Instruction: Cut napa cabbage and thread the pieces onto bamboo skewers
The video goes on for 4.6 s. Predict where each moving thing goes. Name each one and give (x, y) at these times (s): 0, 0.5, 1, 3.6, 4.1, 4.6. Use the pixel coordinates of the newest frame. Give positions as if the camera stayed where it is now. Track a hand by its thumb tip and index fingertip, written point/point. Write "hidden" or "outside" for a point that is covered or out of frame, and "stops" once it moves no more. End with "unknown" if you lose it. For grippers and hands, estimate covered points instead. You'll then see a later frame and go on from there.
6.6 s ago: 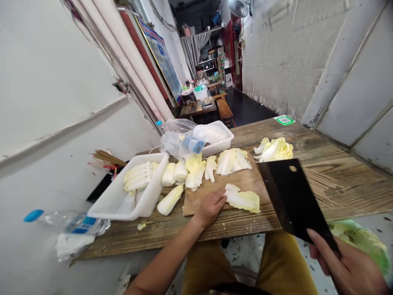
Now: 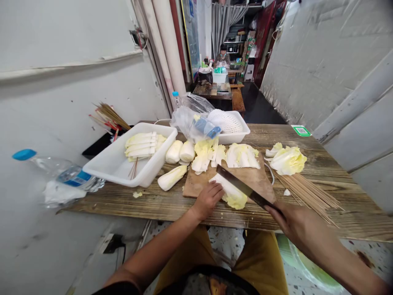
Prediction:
black cleaver: (243, 187) (233, 186) (234, 186) hidden hidden (291, 218)
napa cabbage leaf: hidden hidden hidden (240, 155) (236, 147) (236, 195)
left hand: (221, 196)/(226, 192) (222, 197)/(227, 192) (222, 196)/(226, 192) (235, 165)/(234, 161) (233, 147)/(233, 151) (216, 192)/(215, 180)
right hand: (268, 208)/(274, 217) (253, 200)/(260, 210) (253, 197)/(262, 207) unknown

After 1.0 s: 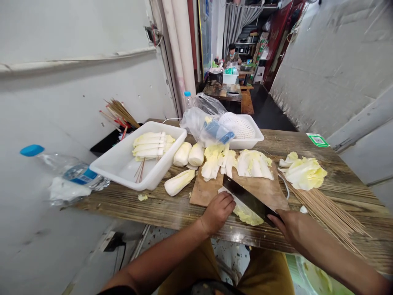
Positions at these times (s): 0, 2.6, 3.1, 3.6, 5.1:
black cleaver: (247, 198) hidden hidden (314, 244) (254, 202)
napa cabbage leaf: hidden (255, 165) (252, 156) (250, 210) (249, 208)
left hand: (233, 208)/(238, 205) (249, 175)/(248, 171) (249, 156)/(248, 160) (227, 204)/(228, 191) (233, 214)/(238, 205)

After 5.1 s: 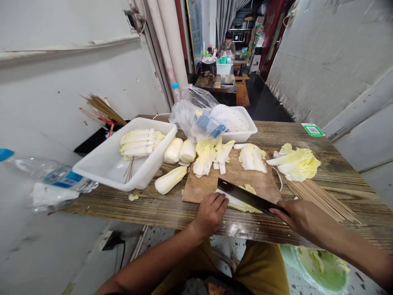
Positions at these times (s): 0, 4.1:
black cleaver: (246, 196) (289, 220)
left hand: (224, 210)/(230, 200) (215, 195)/(219, 189)
right hand: (272, 209)/(277, 215) (308, 262)/(304, 264)

